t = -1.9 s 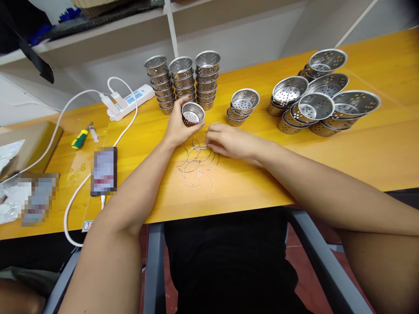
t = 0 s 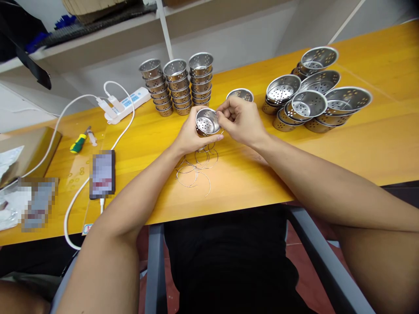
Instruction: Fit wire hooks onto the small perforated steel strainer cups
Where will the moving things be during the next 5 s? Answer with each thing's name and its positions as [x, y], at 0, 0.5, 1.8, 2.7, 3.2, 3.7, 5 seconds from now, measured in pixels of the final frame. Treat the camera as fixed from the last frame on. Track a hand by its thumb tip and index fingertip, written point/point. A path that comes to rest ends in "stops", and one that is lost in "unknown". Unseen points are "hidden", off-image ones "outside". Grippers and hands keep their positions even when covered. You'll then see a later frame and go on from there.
small perforated steel strainer cup: [208, 123] [208, 124] [205, 123] [201, 119] [215, 111] [240, 96] [241, 94]
short stack of steel strainer cups: [240, 96] [240, 96] [240, 96] [240, 96] [240, 96] [240, 96] [231, 111]
thin curved wire hook: [215, 112] [215, 112] [211, 122] [200, 106] hidden hidden hidden
left hand: [220, 141]/[208, 107] [220, 140]/[210, 111] [217, 137]/[210, 112] [211, 131]/[203, 103] [215, 136]/[205, 100] [207, 130]/[203, 108] [206, 131]/[203, 110]
right hand: [208, 116]/[218, 116] [208, 115]/[215, 116] [208, 133]/[215, 124] [208, 128]/[207, 124] [209, 127]/[213, 92] [229, 107]/[239, 83] [230, 109]/[229, 81]

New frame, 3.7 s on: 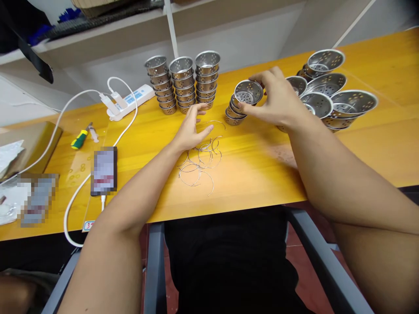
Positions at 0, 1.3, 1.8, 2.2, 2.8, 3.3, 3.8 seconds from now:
small perforated steel strainer cup: [247, 95] [248, 93] [263, 83] [268, 84] stops
short stack of steel strainer cups: [236, 112] [237, 110] [248, 104] [255, 99] stops
tall stack of steel strainer cups: [163, 92] [163, 92] [163, 92] [163, 92] [163, 93] [163, 95] [170, 103]
small perforated steel strainer cup: [156, 65] [156, 65] [156, 65] [156, 65] [155, 68] [154, 74] [165, 83]
left hand: [211, 129]/[207, 106] [211, 130]/[208, 108] [210, 130]/[208, 109] [194, 112]/[185, 103] [172, 112]/[151, 98] [176, 110]/[157, 99] [186, 104]/[167, 91]
right hand: [235, 106]/[245, 82] [235, 108]/[236, 80] [241, 97]/[248, 68] [215, 123]/[210, 103] [214, 126]/[210, 112] stops

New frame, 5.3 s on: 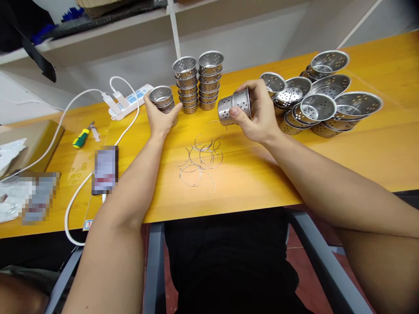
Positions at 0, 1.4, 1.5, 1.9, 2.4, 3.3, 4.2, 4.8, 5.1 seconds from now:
small perforated steel strainer cup: [227, 111] [206, 124] [202, 117] [193, 113] stops
small perforated steel strainer cup: [241, 104] [221, 121] [226, 114] [226, 112] [212, 127] [220, 130] [220, 118] [218, 120] [216, 119]
left hand: [181, 105]/[156, 89] [217, 137]/[212, 114] [215, 130]/[205, 108] [206, 119]/[196, 108] [203, 115]/[189, 105] stops
right hand: [229, 112]/[230, 83] [208, 139]/[207, 107] [212, 131]/[213, 97] [217, 127]/[220, 99] [208, 141]/[204, 118] [218, 125]/[217, 125] [220, 115]/[226, 112] [219, 115]/[226, 111] [210, 142]/[210, 137]

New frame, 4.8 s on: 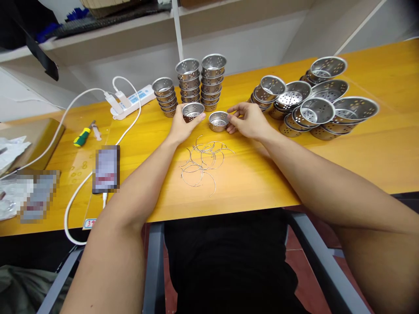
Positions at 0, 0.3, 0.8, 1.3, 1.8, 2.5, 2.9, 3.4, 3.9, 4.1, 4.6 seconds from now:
small perforated steel strainer cup: [192, 113] [193, 113] [193, 113] [194, 113] [199, 113] [195, 115] [202, 115] [212, 121] [214, 122] [214, 122] [209, 120]
thin curved wire hook: hidden hidden [205, 150] [209, 135] [228, 110] [233, 99] [229, 106] [225, 104] [222, 111] [222, 111] [219, 119]
left hand: [205, 116]/[191, 106] [205, 116]/[191, 107] [206, 117]/[192, 107] [205, 121]/[191, 106] [210, 127]/[199, 103] [210, 125]/[197, 106] [217, 130]/[203, 104] [226, 135]/[210, 108] [227, 139]/[213, 110] [227, 139]/[213, 109] [224, 128]/[210, 112]
right hand: [221, 117]/[227, 113] [212, 142]/[211, 138] [210, 151]/[209, 153] [215, 136]/[209, 137] [220, 114]/[224, 108] [228, 103]/[229, 103] [225, 107]/[227, 108] [221, 110]/[220, 105] [219, 115]/[217, 117] [218, 115]/[217, 117] [222, 117]/[218, 122]

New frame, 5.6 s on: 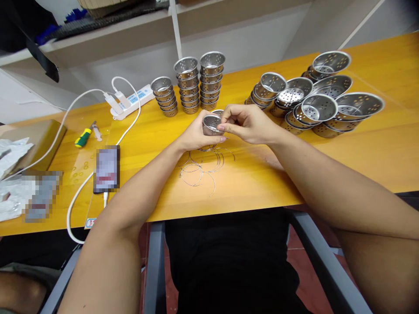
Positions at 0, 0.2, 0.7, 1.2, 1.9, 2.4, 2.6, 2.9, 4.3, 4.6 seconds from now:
small perforated steel strainer cup: [212, 126] [212, 126] [210, 119] [210, 119] [212, 120] [283, 61] [284, 70] [279, 76] stops
small perforated steel strainer cup: [218, 113] [218, 113] [218, 113] [218, 113] [218, 113] [218, 113] [218, 113] [218, 113] [201, 114] [201, 113]
thin curved wire hook: [213, 128] [213, 129] [220, 112] [210, 104] hidden hidden hidden hidden hidden hidden
left hand: [226, 142]/[216, 121] [226, 142]/[216, 122] [224, 134]/[213, 104] [225, 133]/[211, 103] [225, 137]/[213, 103] [215, 128]/[207, 98] [211, 126]/[206, 100] [211, 124]/[207, 101] [210, 123]/[196, 102] [209, 123]/[195, 101]
right hand: [216, 135]/[223, 129] [217, 135]/[223, 129] [218, 129]/[220, 120] [220, 128]/[215, 123] [213, 139]/[210, 117] [261, 81]/[283, 34] [266, 76]/[278, 53] [262, 87]/[275, 60] [201, 152]/[201, 149] [207, 142]/[207, 146]

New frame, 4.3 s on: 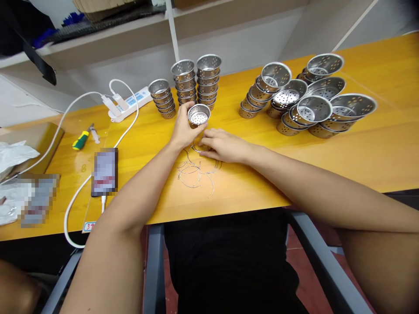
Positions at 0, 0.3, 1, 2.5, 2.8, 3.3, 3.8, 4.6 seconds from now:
small perforated steel strainer cup: [198, 116] [198, 115] [197, 113] [204, 121] [207, 115] [207, 121] [211, 123] [208, 121]
thin curved wire hook: hidden hidden [233, 96] [229, 103] [232, 100] [230, 100] [220, 111] [218, 117]
left hand: [208, 125]/[193, 104] [207, 125]/[193, 103] [208, 123]/[194, 101] [218, 134]/[207, 109] [214, 129]/[206, 101] [218, 134]/[207, 104] [224, 141]/[212, 105] [218, 135]/[210, 111]
right hand: [199, 154]/[199, 150] [205, 144]/[205, 148] [232, 94]/[229, 97] [223, 108]/[227, 106] [225, 104]/[229, 102] [225, 106]/[227, 102] [214, 114]/[219, 116] [214, 124]/[213, 121]

